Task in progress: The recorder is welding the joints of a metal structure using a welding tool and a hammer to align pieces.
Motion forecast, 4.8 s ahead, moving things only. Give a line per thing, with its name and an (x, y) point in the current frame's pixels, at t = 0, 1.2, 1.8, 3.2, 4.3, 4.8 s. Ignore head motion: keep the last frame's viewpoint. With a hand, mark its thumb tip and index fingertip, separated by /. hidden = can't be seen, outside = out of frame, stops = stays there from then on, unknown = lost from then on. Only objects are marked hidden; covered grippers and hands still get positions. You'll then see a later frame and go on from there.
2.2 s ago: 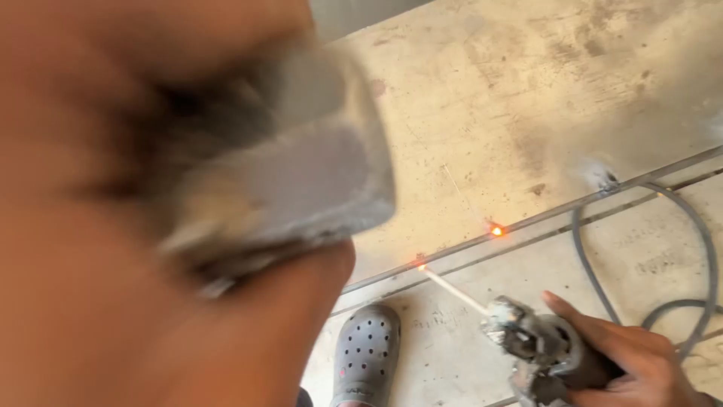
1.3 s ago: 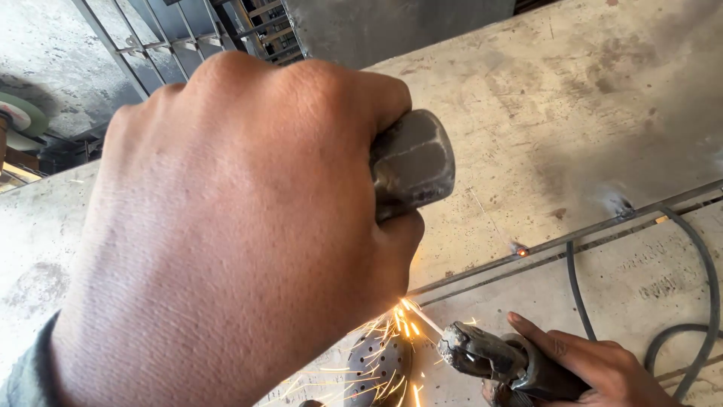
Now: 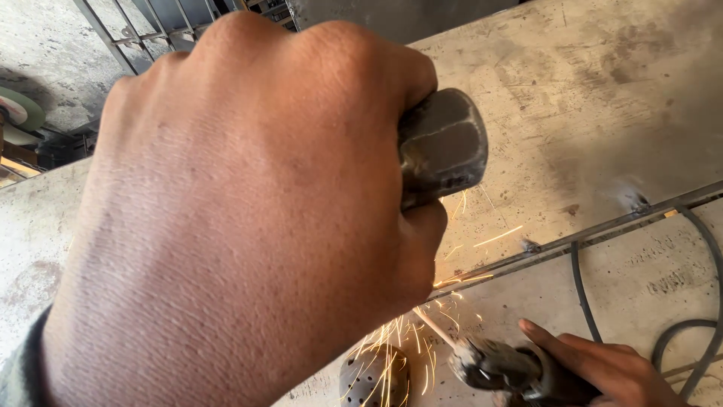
steel hammer with wooden handle: (441, 148) (445, 162) (443, 156) (407, 135) (407, 130) (321, 173)
welding electrode holder with rod: (525, 373) (523, 385) (523, 375) (514, 343) (535, 349) (535, 317)
left hand: (381, 190)/(389, 117) (369, 189)/(379, 117) (369, 186)/(375, 108) (370, 162)/(375, 97) (374, 165)/(373, 98) (321, 204)/(295, 157)
right hand: (557, 388)/(539, 324) (557, 385)/(540, 337) (550, 394)/(541, 328) (532, 378)/(516, 295) (548, 385)/(526, 313) (552, 359)/(523, 279)

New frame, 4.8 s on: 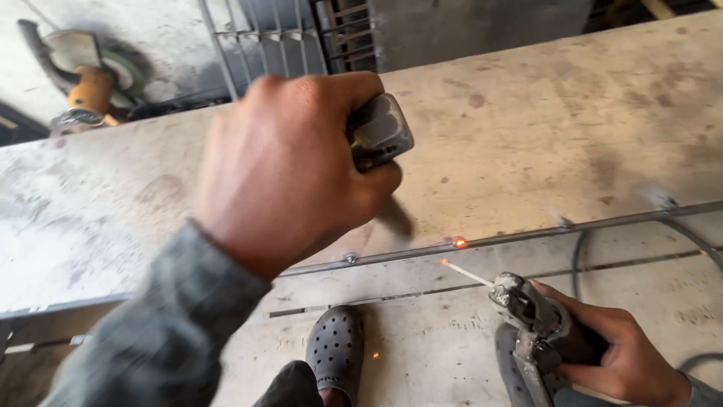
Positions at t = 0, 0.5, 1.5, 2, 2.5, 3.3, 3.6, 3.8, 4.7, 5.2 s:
steel hammer with wooden handle: (378, 138) (304, 210) (331, 188) (328, 186) (251, 196) (123, 222) (45, 268) outside (209, 251) (214, 262)
welding electrode holder with rod: (544, 326) (505, 359) (483, 342) (486, 364) (525, 336) (443, 342) (449, 342) (483, 305) (411, 334) (404, 330)
left hand: (374, 164)/(359, 122) (300, 224)/(287, 209) (316, 196)/(312, 178) (300, 205)/(300, 181) (251, 225)/(234, 212) (119, 247)/(90, 214) (81, 261)/(50, 203) (148, 274)/(94, 250) (180, 265)/(179, 250) (196, 279)/(180, 268)
right hand: (556, 368)/(538, 288) (544, 402)/(512, 314) (510, 396)/(479, 305) (520, 406)/(491, 331) (548, 381)/(533, 302) (471, 391)/(444, 308) (469, 390)/(452, 310) (491, 353)/(494, 270) (441, 395)/(429, 367) (425, 384)/(395, 295)

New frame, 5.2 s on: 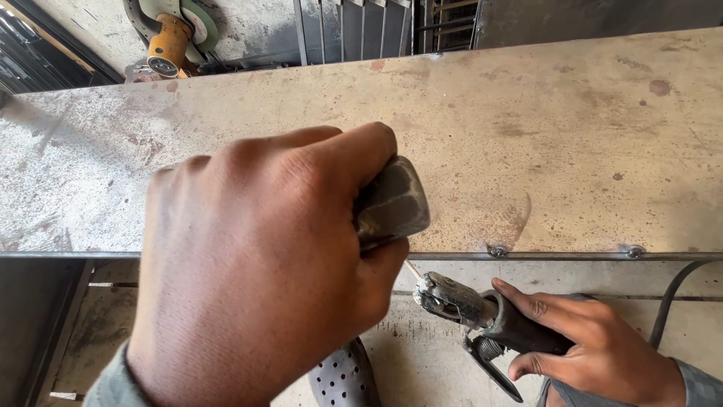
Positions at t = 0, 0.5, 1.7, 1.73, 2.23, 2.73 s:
steel hammer with wooden handle: (390, 203) (385, 205) (303, 187) stops
left hand: (365, 218)/(356, 203) (370, 225)/(358, 204) (311, 204)/(292, 178) (309, 199)/(291, 179) (303, 197)/(294, 181) (301, 209)/(290, 183)

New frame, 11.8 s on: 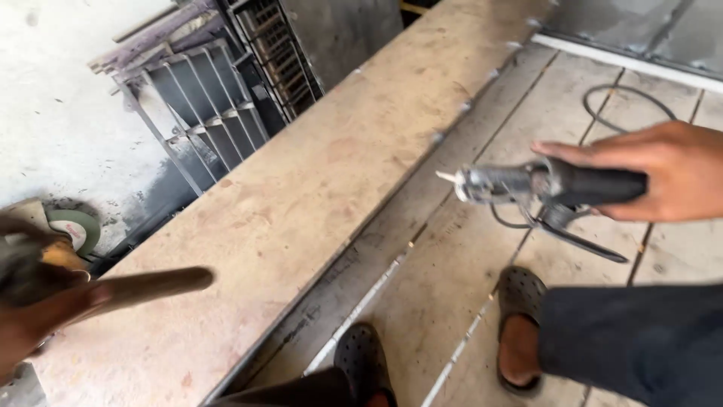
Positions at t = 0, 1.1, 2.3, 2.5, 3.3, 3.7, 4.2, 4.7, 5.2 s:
steel hammer with wooden handle: hidden (323, 139) (333, 134) (331, 138) (323, 151) (334, 149) stops
welding electrode holder with rod: (548, 187) (500, 299) (478, 323) (479, 328) (470, 325) (476, 330) (470, 318) (468, 309) (482, 331)
right hand: (596, 227)/(541, 157) (519, 321)/(521, 278) (492, 322)/(496, 301) (501, 346)/(499, 308) (504, 345)/(493, 309) (500, 337)/(493, 313) (501, 332)/(489, 294) (487, 329)/(484, 287) (505, 331)/(499, 314)

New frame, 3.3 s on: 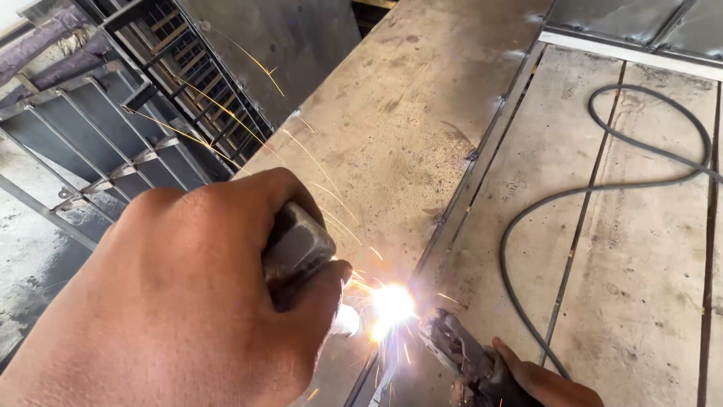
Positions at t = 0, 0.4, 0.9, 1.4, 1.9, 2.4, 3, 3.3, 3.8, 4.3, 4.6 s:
steel hammer with wooden handle: (296, 249) (312, 243) (315, 239) (316, 238) (318, 239) (321, 238) (312, 242) (318, 257) outside (261, 325) (270, 309)
welding electrode holder with rod: (480, 364) (486, 367) (483, 365) (485, 364) (492, 365) (487, 361) (486, 366) (491, 368) (469, 381) (452, 391) (450, 392)
left hand: (302, 268)/(275, 259) (307, 272)/(272, 263) (314, 266)/(279, 256) (319, 268)/(289, 241) (313, 255)/(290, 254) (329, 268)/(291, 244) (322, 275)/(294, 252) (301, 281)/(289, 277) (255, 356)/(210, 318) (263, 349)/(238, 326) (255, 349)/(240, 318)
right hand: (521, 386)/(503, 344) (515, 375)/(501, 344) (521, 381)/(502, 335) (511, 388)/(501, 336) (518, 366)/(507, 343) (503, 403)/(505, 337) outside/(501, 336) (508, 390)/(509, 341) (499, 403)/(484, 346) (490, 405)/(465, 355) (489, 406)/(463, 359)

